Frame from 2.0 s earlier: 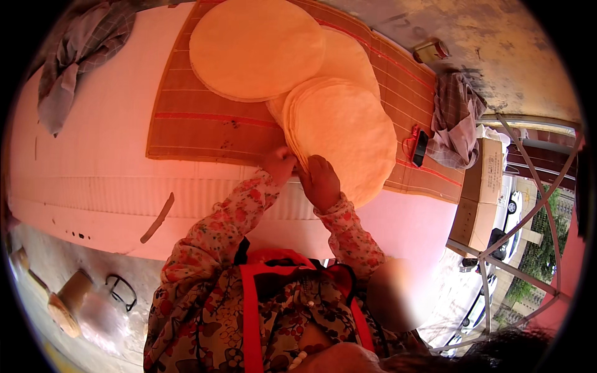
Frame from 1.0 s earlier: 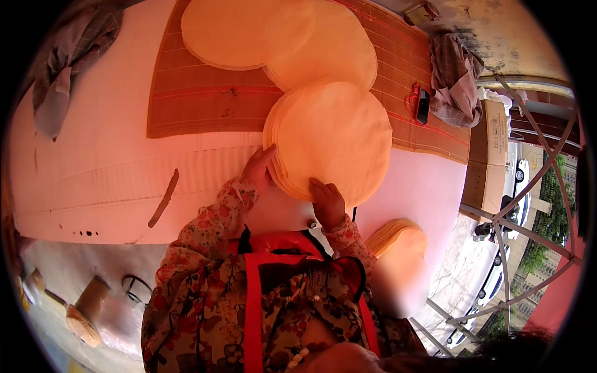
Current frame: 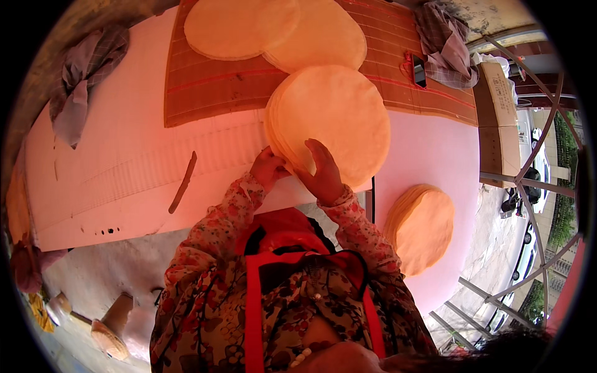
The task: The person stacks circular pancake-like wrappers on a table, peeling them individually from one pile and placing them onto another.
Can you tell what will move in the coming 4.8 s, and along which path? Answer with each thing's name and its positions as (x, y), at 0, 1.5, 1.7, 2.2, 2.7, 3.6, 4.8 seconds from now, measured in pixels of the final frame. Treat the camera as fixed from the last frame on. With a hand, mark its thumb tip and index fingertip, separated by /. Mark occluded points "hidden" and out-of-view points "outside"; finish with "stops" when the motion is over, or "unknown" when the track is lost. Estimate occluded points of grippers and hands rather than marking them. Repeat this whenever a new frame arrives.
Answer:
stack of round yellow wrappers: (328, 126) (324, 128) (327, 127) (298, 140) (297, 139) (296, 140) (258, 135)
left hand: (285, 157)/(290, 147) (290, 149)/(292, 141) (288, 146)/(291, 140) (234, 140)/(236, 126) (245, 105)/(245, 98) (233, 133)/(235, 120) (190, 142)/(197, 134)
right hand: (298, 168)/(308, 144) (289, 186)/(298, 173) (321, 198)/(308, 193) (354, 183)/(348, 175) (352, 170)/(350, 163) (342, 172)/(342, 166) (308, 162)/(307, 160)

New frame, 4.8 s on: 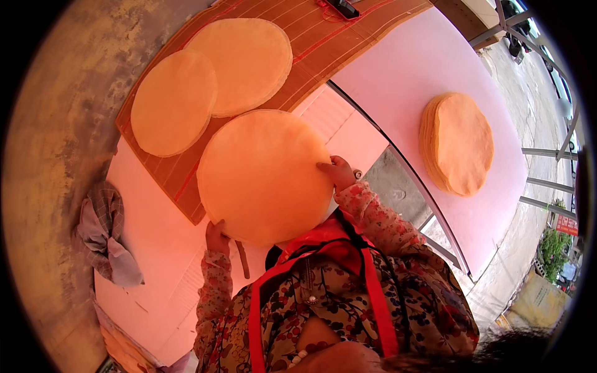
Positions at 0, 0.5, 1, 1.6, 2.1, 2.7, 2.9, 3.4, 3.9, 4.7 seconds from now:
stack of round yellow wrappers: (265, 175) (253, 183) (254, 181) (251, 183) (249, 184) (218, 210) (207, 184) (258, 164) (259, 162) (422, 140)
left hand: (221, 221)/(221, 210) (205, 220)/(202, 211) (203, 221)/(200, 210) (205, 218)/(201, 209) (206, 215)/(203, 206) (198, 214)/(203, 205) (207, 235)/(209, 222) (215, 200)/(226, 189) (222, 192)/(217, 186) (357, 114)/(363, 103)
right hand: (319, 164)/(319, 161) (308, 182)/(305, 173) (295, 167)/(303, 159) (296, 172)/(311, 164) (291, 163)/(300, 160) (206, 202)/(214, 196) (260, 132)/(243, 122) (330, 134)/(327, 130) (322, 135)/(323, 122) (464, 138)/(465, 119)

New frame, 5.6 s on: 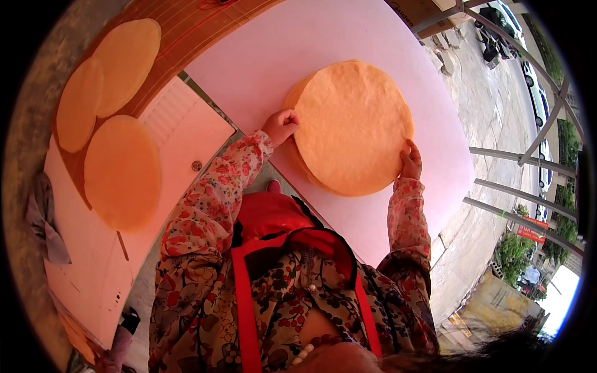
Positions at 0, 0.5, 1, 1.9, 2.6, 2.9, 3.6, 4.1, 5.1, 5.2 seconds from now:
stack of round yellow wrappers: (353, 128) (347, 126) (339, 122) stops
thin stack of round yellow wrappers: (122, 173) (122, 173) (122, 173) (116, 175) (107, 181) (115, 170) (120, 179) (110, 183) (115, 177) (115, 177)
left hand: (297, 126)/(297, 125) (296, 125)/(294, 123) (209, 154)/(208, 144) (122, 216)/(126, 219) (114, 201)/(116, 203) (130, 211)/(122, 205) (117, 222)/(117, 221) (113, 215)/(110, 213) (109, 211)/(114, 212) (109, 210)/(114, 213)
right hand: (402, 152)/(407, 141) (395, 150)/(403, 133) (314, 141)/(314, 125) (119, 142)/(122, 145) (128, 198)/(116, 181) (137, 103)/(136, 102) (117, 211)/(117, 209) (109, 208)/(111, 205) stops

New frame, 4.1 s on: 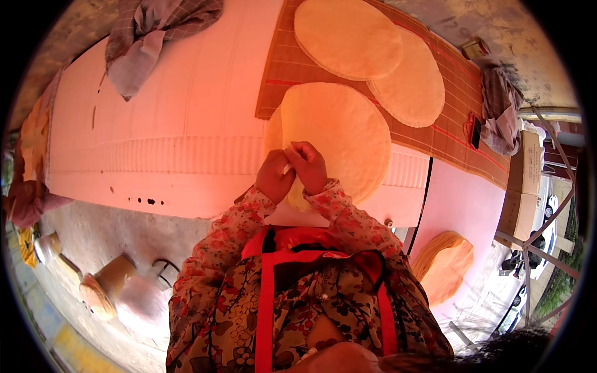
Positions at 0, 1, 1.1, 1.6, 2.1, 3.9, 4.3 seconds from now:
thin stack of round yellow wrappers: (328, 145) (331, 144) (332, 144) (332, 148) (367, 147) (335, 146) (384, 179)
left hand: (294, 167)/(292, 160) (277, 147)/(277, 154) (281, 149)/(279, 155) (285, 163)/(279, 150) (273, 145)/(269, 146) (259, 139)/(261, 147) (312, 141)/(313, 151)
right hand: (292, 153)/(291, 150) (291, 152)/(292, 150) (291, 149)/(293, 148) (358, 152)/(359, 152) (341, 145)/(347, 147) (377, 168)/(387, 161) (405, 190)/(409, 180)

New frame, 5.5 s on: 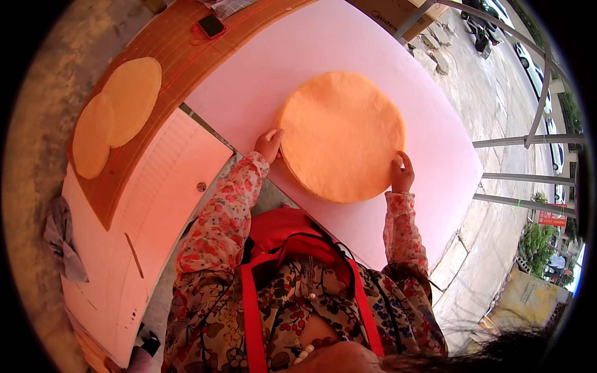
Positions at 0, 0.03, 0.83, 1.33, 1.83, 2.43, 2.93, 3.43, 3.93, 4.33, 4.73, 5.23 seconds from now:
thin stack of round yellow wrappers: (341, 136) (342, 136) (314, 138) stops
stack of round yellow wrappers: (93, 135) (93, 135) (93, 135) (93, 135) (93, 140) (72, 112) (113, 108) (119, 142) (124, 158) (130, 163) (128, 167) (120, 170)
stack of round yellow wrappers: (133, 98) (133, 98) (133, 98) (133, 98) (133, 98) (133, 98) (156, 122) (141, 139) (135, 181) (139, 180) (138, 181) (141, 176)
left hand: (282, 129)/(284, 141) (283, 129)/(284, 141) (269, 126)/(272, 131) (114, 169)/(119, 167) (123, 157)/(129, 154) (125, 133)/(128, 133) (116, 134)/(122, 130) (143, 176)/(147, 169) (137, 190)/(144, 179) (152, 195)/(155, 183) (152, 192)/(153, 182) (149, 186)/(157, 180)
right hand: (392, 162)/(400, 154) (392, 162)/(401, 153) (318, 95)/(328, 75) (142, 109)/(144, 109) (120, 110)/(123, 109) (96, 63)/(95, 66) (171, 83)/(174, 82) (175, 123)/(179, 119) (189, 107)/(191, 99) (160, 145)/(155, 130) (152, 194)/(144, 181) (156, 180)/(147, 172)

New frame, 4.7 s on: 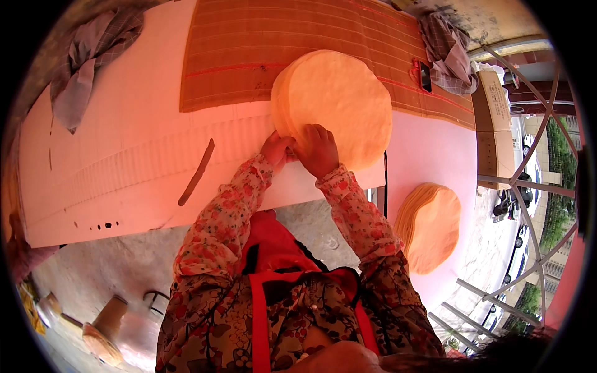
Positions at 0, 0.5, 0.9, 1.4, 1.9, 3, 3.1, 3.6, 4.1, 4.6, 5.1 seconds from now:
stack of round yellow wrappers: (336, 110) (326, 99) (318, 92) (319, 97) (321, 98) (332, 86) (323, 93) stops
stack of round yellow wrappers: (280, 110) (287, 109) (283, 105) (284, 108) (284, 107) (296, 113) (287, 106) (297, 118) (290, 112) (296, 112) (289, 105)
left hand: (293, 139)/(298, 130) (298, 132)/(303, 133) (296, 133)/(303, 135) (295, 132)/(302, 132) (298, 138)/(304, 133) (297, 136)/(304, 138) (295, 135)/(303, 136) (284, 112)/(306, 129) (301, 127)/(306, 130) stops
right hand: (298, 144)/(307, 126) (316, 139)/(318, 123) (314, 146)/(314, 125) (303, 146)/(309, 128) (293, 147)/(304, 127) (329, 134)/(327, 117) (312, 143)/(313, 129) (333, 143)/(330, 130) (327, 144)/(326, 130) (329, 137)/(336, 126) (322, 141)/(322, 128)

